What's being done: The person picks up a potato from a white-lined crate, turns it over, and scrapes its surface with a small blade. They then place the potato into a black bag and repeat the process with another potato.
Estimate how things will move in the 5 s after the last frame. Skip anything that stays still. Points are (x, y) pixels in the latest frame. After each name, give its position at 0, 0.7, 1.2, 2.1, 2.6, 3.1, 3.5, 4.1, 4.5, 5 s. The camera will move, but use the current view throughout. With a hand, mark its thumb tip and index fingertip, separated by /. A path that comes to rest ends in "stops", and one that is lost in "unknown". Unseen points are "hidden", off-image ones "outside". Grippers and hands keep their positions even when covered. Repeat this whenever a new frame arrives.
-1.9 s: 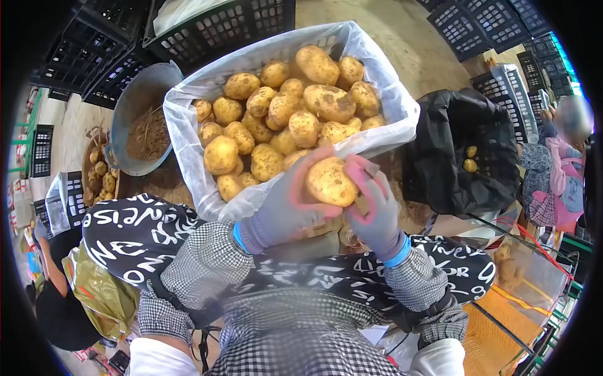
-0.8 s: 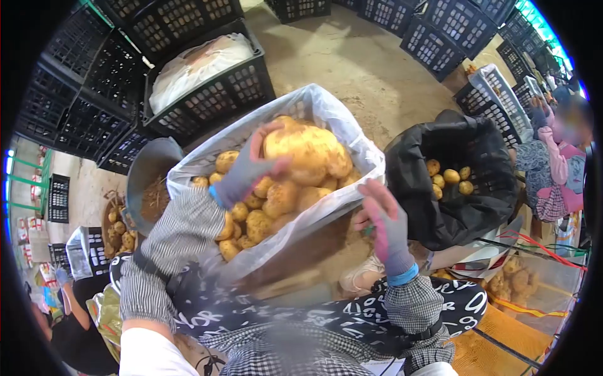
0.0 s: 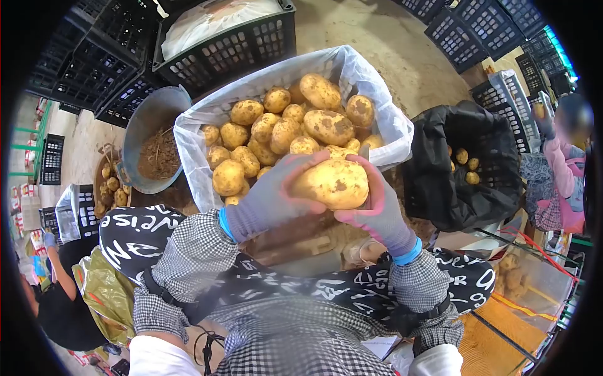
large oblong potato: (329, 184) (322, 172) (310, 186) (83, 274) (110, 329) (111, 330) (113, 331) (110, 328) (102, 338) hidden
yellow-green plastic bag: (106, 296) (106, 296) (106, 296) (106, 296) (106, 296) (106, 296) (106, 296) (108, 300) (105, 316) (118, 293)
left hand: (325, 207)/(324, 160) (316, 203)/(303, 132) (299, 196)/(307, 157) (74, 302)/(72, 256) (115, 330)/(116, 334) (118, 333)/(117, 328) (120, 334)/(119, 329) (118, 336)/(119, 331) (105, 347)/(108, 349) (119, 347)/(118, 340)
right hand: (338, 219)/(348, 158) (336, 216)/(349, 150) (334, 211)/(338, 152) (332, 123)/(323, 113) (325, 116)/(320, 109) unknown

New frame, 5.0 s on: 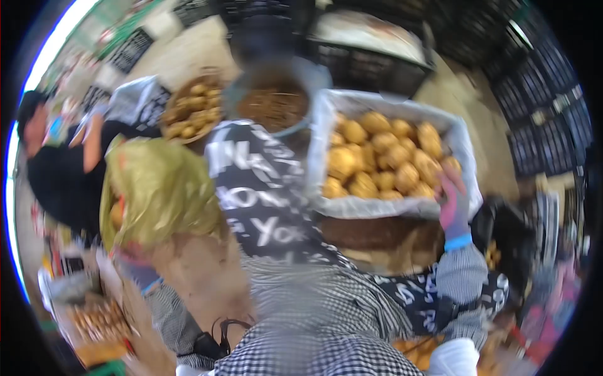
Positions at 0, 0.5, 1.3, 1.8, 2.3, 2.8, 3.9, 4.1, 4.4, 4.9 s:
plump dirt-patched potato: (342, 162) (342, 162) (403, 217) (412, 219) (421, 212) (421, 210) (416, 213) stops
small knife with green cord: hidden (457, 217) (449, 210) (444, 206) hidden hidden (449, 210) (458, 209) (454, 206) (433, 208)
yellow-green plastic bag: (158, 193) (188, 177) stops
left hand: (118, 241)/(121, 235) (176, 187)/(151, 152) (433, 203)/(420, 194) (433, 197)/(426, 190) (432, 224)/(441, 184) (437, 219)/(437, 180) (438, 225)/(439, 189) (430, 224)/(437, 186) stops
right hand: (445, 179)/(443, 168) (465, 199)/(459, 189) (415, 230)/(433, 203) (423, 228)/(432, 200) (460, 215)/(438, 201) (434, 223)/(450, 195) (457, 211)/(448, 203) (458, 213)/(458, 200) (453, 212)/(458, 197) (436, 219)/(439, 203)

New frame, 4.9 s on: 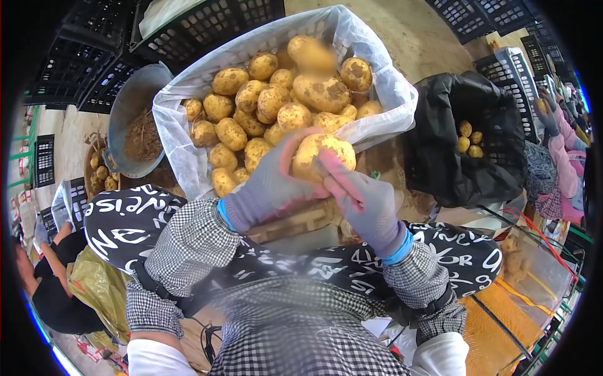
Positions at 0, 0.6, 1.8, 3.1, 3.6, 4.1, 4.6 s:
plump dirt-patched potato: (323, 158) (323, 168) (340, 176) (473, 131) hidden hidden hidden
oval yellow potato: (224, 181) (224, 181) (224, 181) (224, 181) (219, 161) (321, 160) (328, 157)
small knife with green cord: (323, 167) (342, 151) (349, 210) (456, 147) (470, 147) (342, 190) (348, 169)
left hand: (328, 192)/(323, 131) (326, 200)/(325, 138) (320, 186)/(323, 137) (228, 154)/(229, 140) (228, 190)/(235, 170) (280, 146)/(316, 133) (306, 134)/(326, 138)
right hand: (337, 181)/(331, 153) (343, 171)/(343, 141) (372, 151)/(330, 147) (485, 129)/(476, 123) (478, 131)/(477, 117) (341, 177)/(336, 145) (326, 178)/(342, 136)

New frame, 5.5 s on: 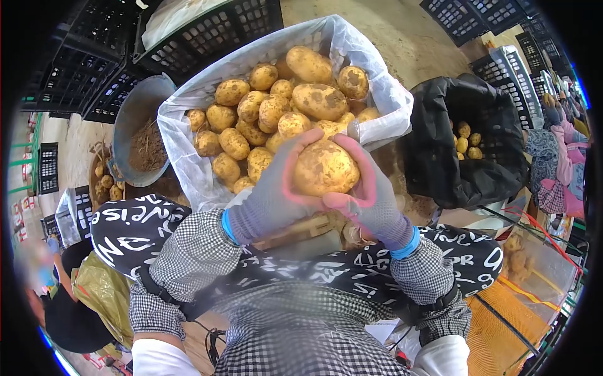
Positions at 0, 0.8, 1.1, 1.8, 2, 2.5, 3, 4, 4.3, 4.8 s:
oval yellow potato: (325, 169) (475, 120) (586, 207) hidden hidden hidden hidden hidden hidden hidden
speckled oval potato: (234, 144) hidden hidden (316, 150) (322, 164) (325, 168) (327, 174) (333, 177) (414, 131) hidden
mud-streaked oval potato: (226, 168) (226, 168) (226, 168) (226, 168) (226, 168) (226, 168) (226, 168) (226, 168) (226, 168) (246, 174)
small knife with green cord: (354, 134) (454, 161) (563, 216) (492, 185) (455, 173) (336, 147) (351, 144) (390, 172) (400, 179) (386, 169)
left hand: (330, 202)/(315, 131) (227, 148)/(224, 134) (238, 158)/(243, 132) (285, 128)/(317, 124) (314, 178)/(310, 139) (315, 166)/(313, 132) (321, 194)/(325, 142) (321, 205)/(324, 149) (235, 131)/(232, 115) (235, 173)/(238, 144)
right hand: (329, 196)/(338, 141) (493, 131)/(470, 104) unknown

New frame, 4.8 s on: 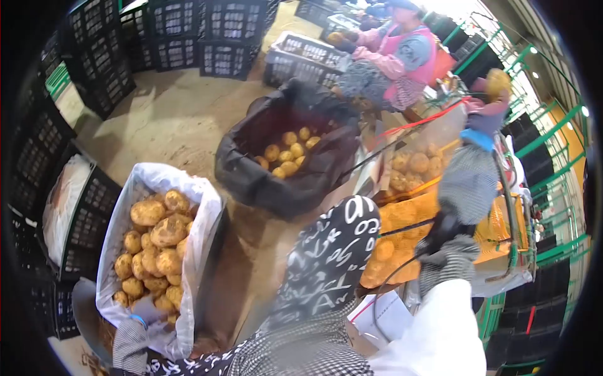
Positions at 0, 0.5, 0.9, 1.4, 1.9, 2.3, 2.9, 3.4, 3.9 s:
mud-streaked oval potato: (155, 308) (160, 296) (174, 295) (178, 288) (178, 288) (172, 287) (172, 285) (172, 279) (182, 286)
small knife with green cord: (202, 251) (183, 257) (170, 263) (179, 252) hidden hidden hidden (172, 258) (180, 260)
left hand: (169, 314)/(157, 294) (148, 278)/(166, 266) (167, 292)/(172, 278) (194, 302)/(175, 271) (201, 305)/(172, 271) (190, 302)/(164, 269) (165, 294)/(159, 270) (191, 294)/(162, 265) (198, 302)/(176, 272)
right hand: (505, 89)/(497, 72) (195, 272)/(181, 251) (193, 304)/(171, 272) (202, 299)/(175, 266) (200, 298)/(175, 262) (193, 296)/(174, 264) (191, 297)/(174, 267) (193, 287)/(177, 256) (190, 277)/(186, 270)

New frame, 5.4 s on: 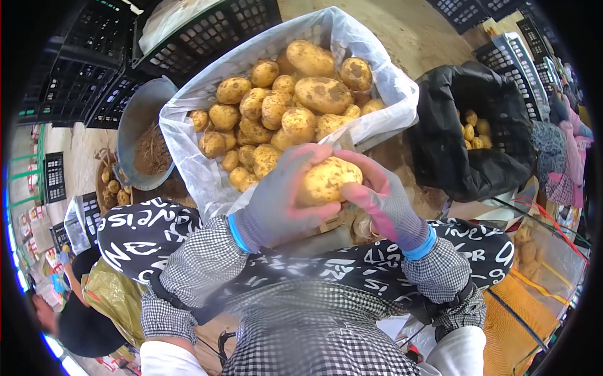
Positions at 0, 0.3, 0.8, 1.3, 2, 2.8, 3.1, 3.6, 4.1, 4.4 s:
mud-streaked oval potato: (329, 181) (323, 185) (323, 187) (327, 178) (335, 175) (333, 185) (332, 184) (328, 186) (450, 125) hidden
small knife with green cord: (347, 144) (339, 150) (340, 146) (341, 142) (360, 133) (359, 135) (351, 144) (352, 150) (442, 153) (463, 142)
left hand: (330, 209)/(328, 148) (324, 197)/(313, 140) (337, 218)/(339, 156) (327, 205)/(315, 152) (324, 195)/(321, 152) (306, 168)/(320, 152) (325, 182)/(328, 158) (317, 164)/(325, 156) (297, 134)/(281, 110) (297, 121)/(287, 103)
right hand: (349, 185)/(333, 155) (352, 189)/(328, 158) (370, 178)/(301, 162) (347, 202)/(331, 157) (351, 201)/(347, 146) (337, 213)/(344, 153) (332, 209)/(336, 159) (353, 187)/(344, 162) (468, 128)/(450, 115) (465, 129)/(467, 113)

